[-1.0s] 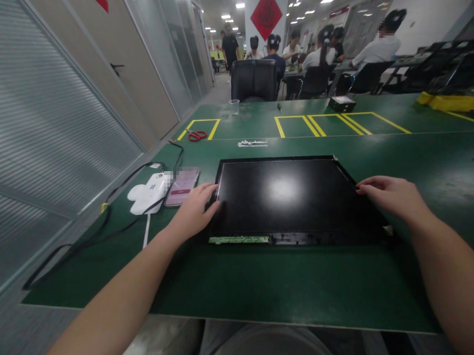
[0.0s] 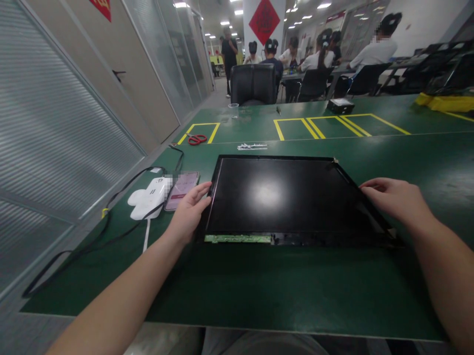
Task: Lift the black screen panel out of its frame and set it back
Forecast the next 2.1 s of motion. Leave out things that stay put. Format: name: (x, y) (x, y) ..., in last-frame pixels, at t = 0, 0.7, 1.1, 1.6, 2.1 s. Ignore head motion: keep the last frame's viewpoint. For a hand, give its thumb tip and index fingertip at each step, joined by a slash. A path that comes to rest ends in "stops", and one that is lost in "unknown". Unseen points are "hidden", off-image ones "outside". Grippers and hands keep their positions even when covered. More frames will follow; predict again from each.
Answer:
left hand: (213, 198)/(212, 184) (218, 198)/(215, 186) (216, 196)/(221, 188) (222, 201)/(220, 182) (219, 200)/(218, 177)

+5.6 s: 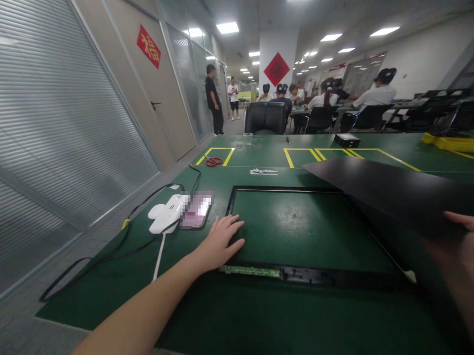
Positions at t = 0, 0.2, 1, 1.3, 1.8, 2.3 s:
black screen panel: (396, 189) (376, 195) (306, 217) (276, 206) (284, 214) (289, 217)
left hand: (242, 241)/(245, 222) (235, 223)/(232, 203) (225, 214)/(227, 209) (212, 205)/(211, 197) (223, 212)/(220, 204) (228, 216)/(223, 208)

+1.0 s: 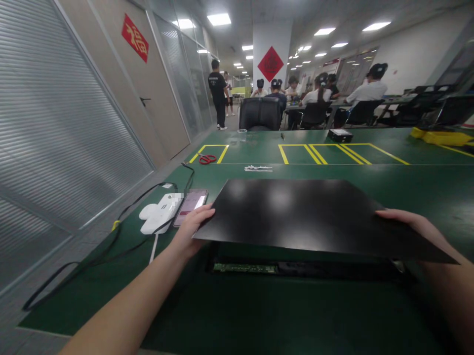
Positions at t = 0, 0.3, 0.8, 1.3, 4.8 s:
black screen panel: (300, 212) (271, 202) (279, 210) (284, 213) (290, 218)
left hand: (219, 212)/(221, 206) (205, 203)/(205, 194) (216, 210)/(214, 202) (222, 214)/(217, 205) (229, 218)/(227, 209)

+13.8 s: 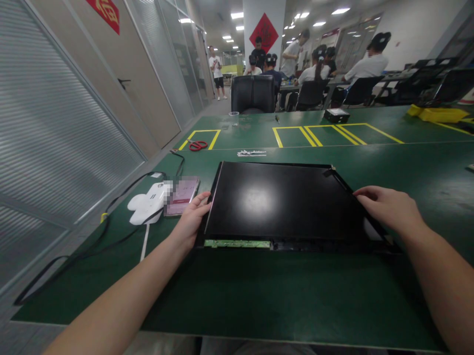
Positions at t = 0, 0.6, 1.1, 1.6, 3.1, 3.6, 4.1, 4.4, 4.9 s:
black screen panel: (284, 199) (283, 201) (283, 201) (284, 196) hidden hidden (414, 172) (404, 171) (403, 171)
left hand: (218, 203)/(210, 194) (217, 208)/(224, 204) (227, 211)/(226, 206) (222, 208)/(225, 193) (223, 211)/(227, 194) (235, 235)/(241, 213) (235, 236)/(242, 215) (236, 237)/(242, 218) (235, 237)/(242, 219)

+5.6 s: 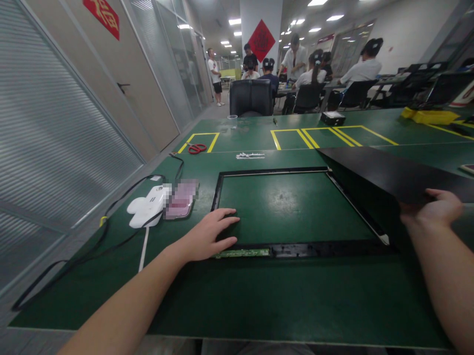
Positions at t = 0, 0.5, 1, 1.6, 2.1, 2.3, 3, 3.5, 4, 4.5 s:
black screen panel: (396, 172) (395, 169) (363, 164) (294, 194) (268, 195) (268, 197) (272, 202) (279, 203) stops
left hand: (235, 239)/(242, 222) (234, 239)/(242, 222) (230, 221)/(235, 204) (210, 205)/(217, 193) (199, 196)/(201, 185) (204, 198)/(203, 188) (213, 205)/(209, 197) (219, 206)/(214, 200) (222, 206)/(219, 200) (223, 205)/(221, 201)
right hand: (422, 190)/(430, 188) (415, 187)/(425, 182) (420, 179)/(419, 172) (372, 190)/(362, 189) (356, 194)/(347, 189) (356, 193)/(349, 190) (359, 194)/(354, 193) (361, 195)/(357, 192) (361, 196)/(358, 194) (356, 197)/(354, 197)

